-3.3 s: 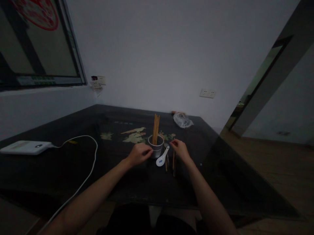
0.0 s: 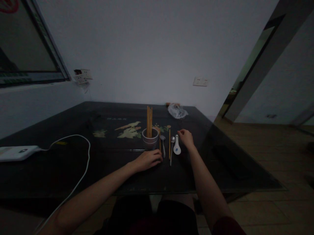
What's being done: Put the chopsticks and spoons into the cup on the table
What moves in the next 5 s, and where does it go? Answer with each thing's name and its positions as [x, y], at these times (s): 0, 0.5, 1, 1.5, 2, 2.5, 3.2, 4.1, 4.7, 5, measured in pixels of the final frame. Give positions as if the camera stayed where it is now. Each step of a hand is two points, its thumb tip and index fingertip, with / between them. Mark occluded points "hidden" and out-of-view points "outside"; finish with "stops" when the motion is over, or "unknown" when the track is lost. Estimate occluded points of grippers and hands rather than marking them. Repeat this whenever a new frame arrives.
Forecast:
pair of wooden chopsticks: [170, 144] [170, 144] [170, 144] [161, 139] [169, 145] [169, 146] [169, 145] [168, 143] [160, 134] [157, 134]
left hand: [160, 162]/[162, 162] [160, 162]/[162, 162] [159, 163]/[162, 162] [160, 161]/[165, 159] [159, 161]/[165, 160] [159, 162]/[163, 163] [159, 162]/[163, 163] [159, 159]/[163, 160] [161, 152]/[163, 149] [160, 150]/[159, 149]
right hand: [178, 132]/[178, 133] [160, 140]/[161, 140] [159, 142]/[161, 140] [161, 138]/[162, 140] [169, 138]/[172, 139] [167, 141]/[170, 140] [166, 142]/[171, 140] [167, 138]/[171, 138] [159, 133]/[160, 136] [156, 135]/[156, 135]

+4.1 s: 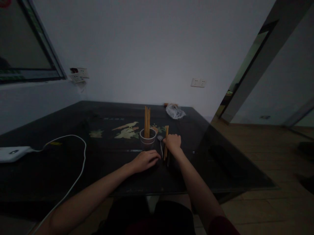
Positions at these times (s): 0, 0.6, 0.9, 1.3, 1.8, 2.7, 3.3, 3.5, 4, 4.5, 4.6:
pair of wooden chopsticks: [166, 144] [157, 135] [154, 134] [158, 133] [157, 135] [158, 134] [158, 136] [162, 136] [163, 109] [152, 122] [152, 122]
left hand: [157, 160]/[161, 160] [159, 152]/[161, 150] [157, 150]/[157, 149] [156, 153]/[156, 150] [157, 154]/[156, 154] [156, 154]/[156, 153] [156, 154]/[157, 152] [148, 145]/[150, 141] [149, 145]/[139, 128] [150, 147]/[145, 132] [150, 147]/[145, 133]
right hand: [165, 138]/[169, 139] [156, 133]/[157, 137] [154, 135]/[154, 135] [156, 134]/[153, 132] [155, 135]/[151, 133] [157, 134]/[155, 133] [157, 136]/[156, 135] [162, 131]/[162, 131] [163, 104]/[163, 105] [150, 120]/[152, 121] [150, 121]/[152, 122]

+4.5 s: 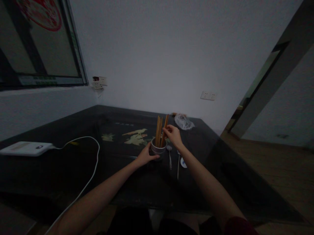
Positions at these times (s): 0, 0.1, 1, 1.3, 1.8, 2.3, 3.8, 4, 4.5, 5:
large oval metal spoon: [170, 157] [170, 157] [170, 157] [170, 157] [170, 157] [170, 157] [170, 157] [170, 157] [179, 153] [177, 160]
left hand: [160, 157]/[156, 141] [160, 157]/[156, 141] [159, 157]/[157, 142] [160, 157]/[158, 142] [161, 157]/[159, 143] [161, 157]/[159, 143] [167, 157]/[169, 157] [173, 162]/[171, 160] [172, 163]/[171, 162] [168, 171]/[166, 163]
right hand: [163, 129]/[164, 130] [162, 130]/[163, 131] [159, 132]/[162, 132] [163, 132]/[164, 131] [164, 133]/[164, 132] [168, 132]/[166, 133] [189, 147]/[187, 151] stops

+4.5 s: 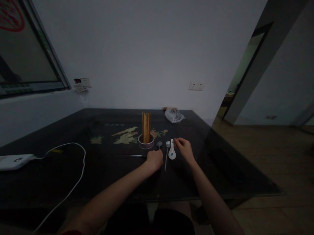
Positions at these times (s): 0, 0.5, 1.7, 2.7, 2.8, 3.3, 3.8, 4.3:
large oval metal spoon: [159, 147] [156, 154] [161, 153] [154, 157] [152, 146] [130, 128] [133, 130] [138, 134]
left hand: [160, 157]/[159, 156] [155, 165]/[153, 158] [163, 157]/[160, 154] [160, 153]/[159, 156] [155, 146]/[154, 149] [130, 126]/[132, 126] [132, 128]/[133, 128] [139, 133]/[137, 131]
right hand: [174, 139]/[173, 143] [174, 140]/[173, 144] [173, 141]/[172, 145] [174, 140]/[173, 144] [173, 139]/[172, 144] [153, 136]/[156, 128] [144, 151]/[150, 133] [144, 150]/[149, 135]

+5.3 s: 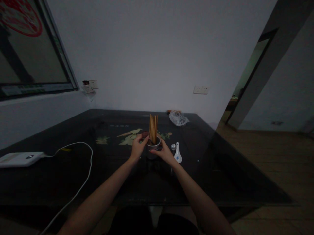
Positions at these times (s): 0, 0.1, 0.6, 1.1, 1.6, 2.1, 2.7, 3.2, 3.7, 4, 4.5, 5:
thin round metal spoon: [173, 153] [173, 153] [173, 153] [173, 153] [173, 153] [173, 153] [173, 153] [171, 158] [170, 156] [169, 154] [168, 153] [170, 140]
left hand: [149, 137]/[148, 136] [148, 137]/[148, 136] [149, 137]/[149, 138] [147, 136]/[145, 133] [141, 133]/[141, 131] [144, 133]/[144, 129] [152, 151]/[152, 137] [153, 156]/[154, 143] stops
right hand: [151, 152]/[156, 137] [151, 152]/[156, 138] [151, 152]/[155, 137] [151, 152]/[155, 137] [151, 153]/[155, 136] [155, 154]/[158, 137] [173, 148]/[175, 149] [170, 153]/[173, 150] [170, 150]/[171, 151] [170, 147]/[170, 149] [169, 147]/[169, 149] [174, 132]/[176, 132]

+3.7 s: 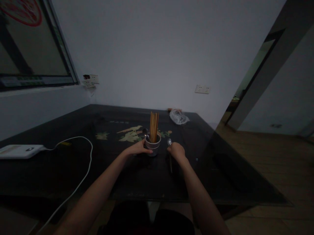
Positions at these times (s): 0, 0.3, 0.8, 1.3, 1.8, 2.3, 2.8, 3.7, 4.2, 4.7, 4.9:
thin round metal spoon: [170, 154] [170, 152] [169, 151] [173, 138] [158, 122] [152, 128] [153, 132] stops
right hand: [170, 148]/[171, 149] [169, 145]/[169, 147] [169, 145]/[169, 147] [175, 130]/[177, 131] [162, 116]/[163, 119] [152, 125]/[156, 124] [154, 129]/[155, 129] [179, 141]/[179, 141] [178, 143]/[177, 142] stops

